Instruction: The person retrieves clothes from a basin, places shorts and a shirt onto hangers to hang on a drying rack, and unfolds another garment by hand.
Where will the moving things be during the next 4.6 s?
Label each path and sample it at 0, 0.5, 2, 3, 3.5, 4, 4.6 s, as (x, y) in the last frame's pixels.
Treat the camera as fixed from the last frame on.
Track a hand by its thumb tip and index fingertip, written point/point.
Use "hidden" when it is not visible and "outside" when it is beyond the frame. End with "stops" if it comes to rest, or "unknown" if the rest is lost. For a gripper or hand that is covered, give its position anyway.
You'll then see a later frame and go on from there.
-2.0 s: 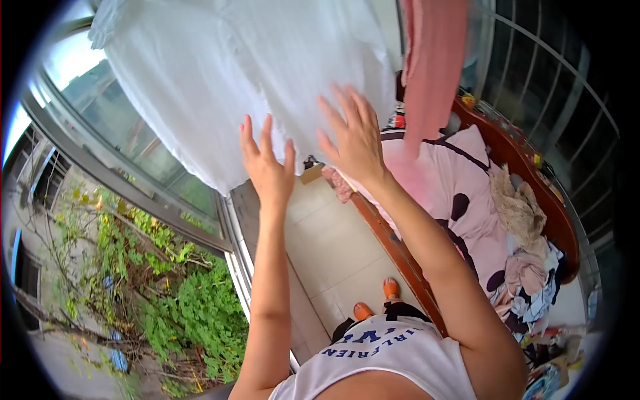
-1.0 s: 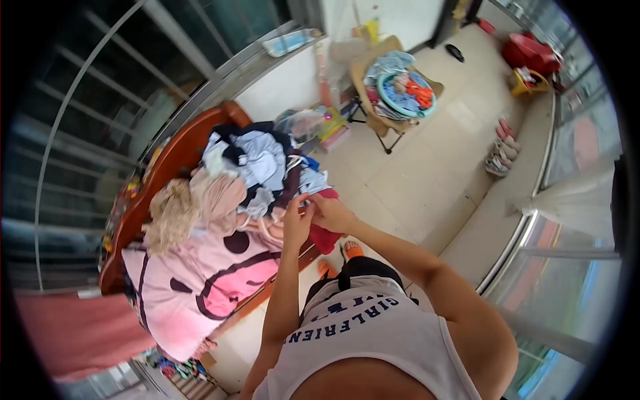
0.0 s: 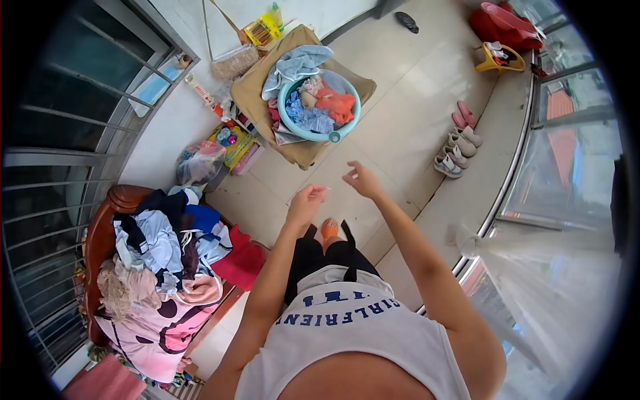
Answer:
orange shorts with white lace trim: (336, 105) (336, 105) (292, 86) (271, 388) outside outside (234, 391)
left hand: (323, 194)/(324, 191) (298, 126)/(299, 128) (255, 79)/(253, 74) outside outside outside outside
right hand: (343, 180)/(348, 165) (343, 112)/(350, 107) (333, 36)/(323, 34) outside outside outside (231, 398)/(230, 398)

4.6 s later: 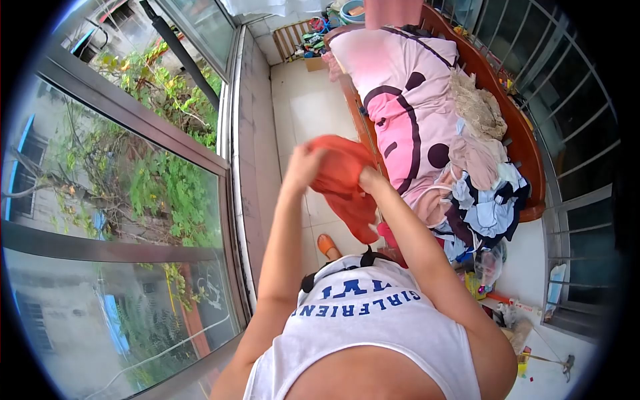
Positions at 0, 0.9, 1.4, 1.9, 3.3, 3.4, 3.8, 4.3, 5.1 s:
orange shorts with white lace trim: (345, 180) (292, 129) (297, 112) (304, 110) (273, 107) (271, 104) (296, 71) (309, 77) (324, 67)
left hand: (324, 147)/(330, 146) (264, 118)/(278, 112) (284, 91)/(297, 92) (279, 74)/(296, 70) (285, 76)/(283, 72) (277, 70)/(276, 64) (266, 64)/(259, 65) (274, 56)/(269, 43) (270, 44)/(273, 38)
right hand: (335, 163)/(332, 156) (337, 96)/(348, 94) (267, 146)/(268, 145) (283, 134)/(283, 130) (292, 84)/(293, 75) (296, 68)/(298, 62) (326, 57)/(336, 52) (354, 56)/(366, 46) (365, 20)/(378, 11)

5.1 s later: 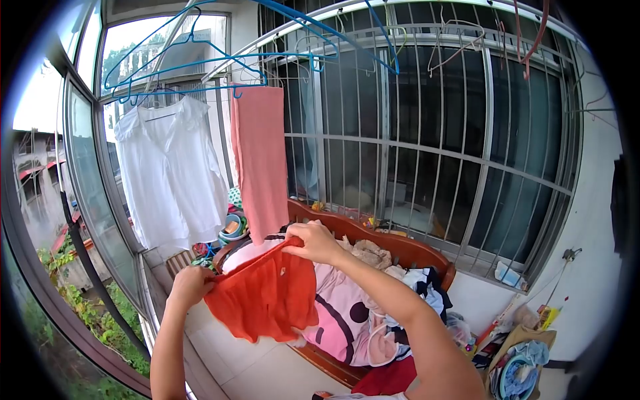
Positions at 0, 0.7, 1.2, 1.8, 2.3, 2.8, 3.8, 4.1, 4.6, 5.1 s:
orange shorts with white lace trim: (268, 296) (246, 286) (219, 249) (213, 182) (205, 200) (200, 282) (229, 322) (221, 313) (228, 315) (233, 297)
white wire hanger: hidden hidden hidden (268, 64) (268, 68) (235, 220) (234, 274) (227, 261) (212, 276) (217, 267)
left hand: (213, 285)/(213, 279) (203, 255)/(199, 261) (208, 180)/(211, 187) (196, 128)/(196, 135) (198, 140)/(199, 146) (183, 247)/(186, 247) (205, 286)/(204, 289) (206, 278)/(206, 281) (181, 295)/(182, 300) (191, 291)/(190, 296)
right hand: (287, 250)/(291, 239) (279, 247)/(284, 239) (236, 130)/(244, 117) (243, 69)/(259, 67) (247, 82)/(252, 84) (290, 223)/(283, 228) (286, 244)/(282, 245) (252, 321)/(248, 314) (271, 275)/(269, 269) (259, 247)/(256, 239)

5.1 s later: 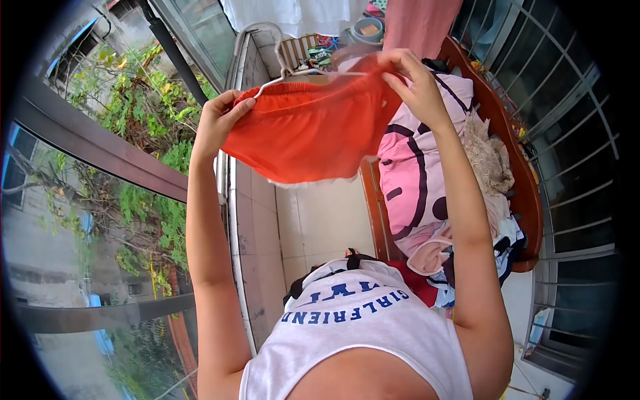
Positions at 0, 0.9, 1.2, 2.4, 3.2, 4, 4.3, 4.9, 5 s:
orange shorts with white lace trim: (310, 128) (307, 127) (312, 125) (299, 126) (321, 125) (320, 96) (332, 70) (302, 44) (297, 41)
white wire hanger: (305, 78) (288, 69) (294, 63) (354, 49) (346, 67) (349, 42) (349, 28) (314, 2) outside
left hand: (253, 102)/(251, 107) (232, 78)/(235, 80) (238, 87)/(242, 92) (223, 91)/(237, 87) (272, 91)/(250, 80) (244, 80)/(253, 73) (272, 38)/(279, 41) (249, 15)/(251, 18) (237, 14)/(241, 17)
right hand: (385, 75)/(386, 61) (378, 70)/(377, 58) (391, 70)/(381, 63) (386, 51)/(378, 49) (359, 76)/(352, 79) (376, 47)/(370, 49) (371, 31)/(366, 32) (372, 9)/outside (374, 15)/(378, 5)

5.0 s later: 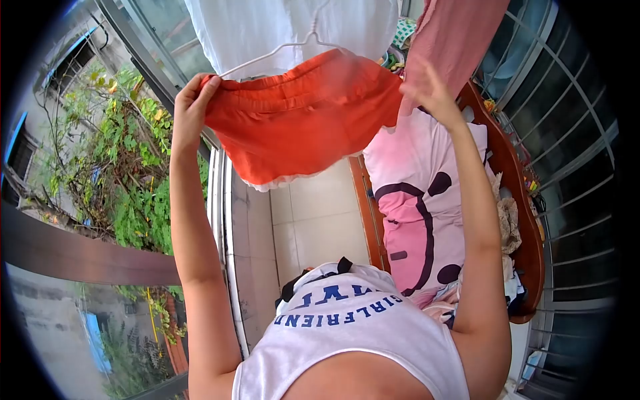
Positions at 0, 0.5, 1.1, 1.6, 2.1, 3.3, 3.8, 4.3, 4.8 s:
orange shorts with white lace trim: (300, 120) (294, 99) (300, 119) (293, 108) (304, 118) (278, 91) outside hidden hidden
white wire hanger: (310, 52) (257, 33) (290, 48) (291, 42) (282, 64) (262, 23) hidden hidden hidden
left hand: (215, 79)/(222, 81) (183, 72)/(188, 74) (199, 70)/(215, 70) (215, 66)/(221, 74) (226, 87)/(220, 91) (209, 54)/(207, 58) outside unknown
right hand: (407, 83)/(411, 63) (387, 107)/(393, 109) (356, 63)/(354, 66) (371, 55)/(378, 53) (353, 68)/(354, 61) (360, 26)/(361, 22) unknown

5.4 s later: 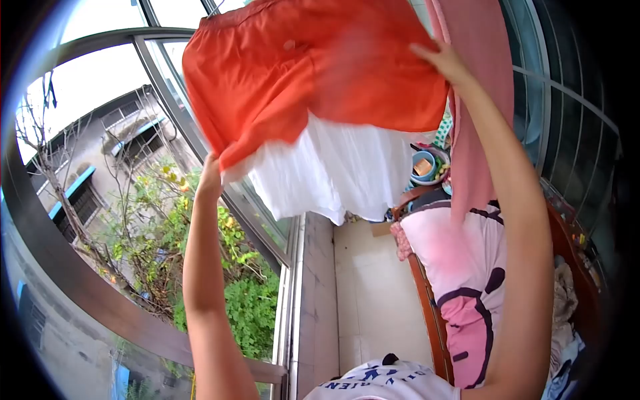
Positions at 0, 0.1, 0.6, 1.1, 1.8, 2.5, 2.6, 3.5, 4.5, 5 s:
orange shorts with white lace trim: (315, 75) (311, 82) (322, 109) (317, 127) (318, 125) (306, 103) (309, 102) (327, 125) (335, 242) (335, 242)
left hand: (230, 147)/(234, 143) (230, 142)/(236, 140) (236, 166)/(241, 160) (247, 189)/(265, 169) (254, 191)/(258, 184) (214, 138)/(215, 136) (192, 121)/(200, 119) (225, 147)/(233, 142) (396, 350)/(409, 341) outside
right hand: (411, 49)/(410, 49) (402, 67)/(409, 64) (445, 117)/(447, 107) (437, 149)/(424, 132) (410, 180)/(400, 185) (344, 224)/(351, 210) (330, 180)/(333, 180) (434, 94)/(432, 86) (413, 367)/(405, 356) outside

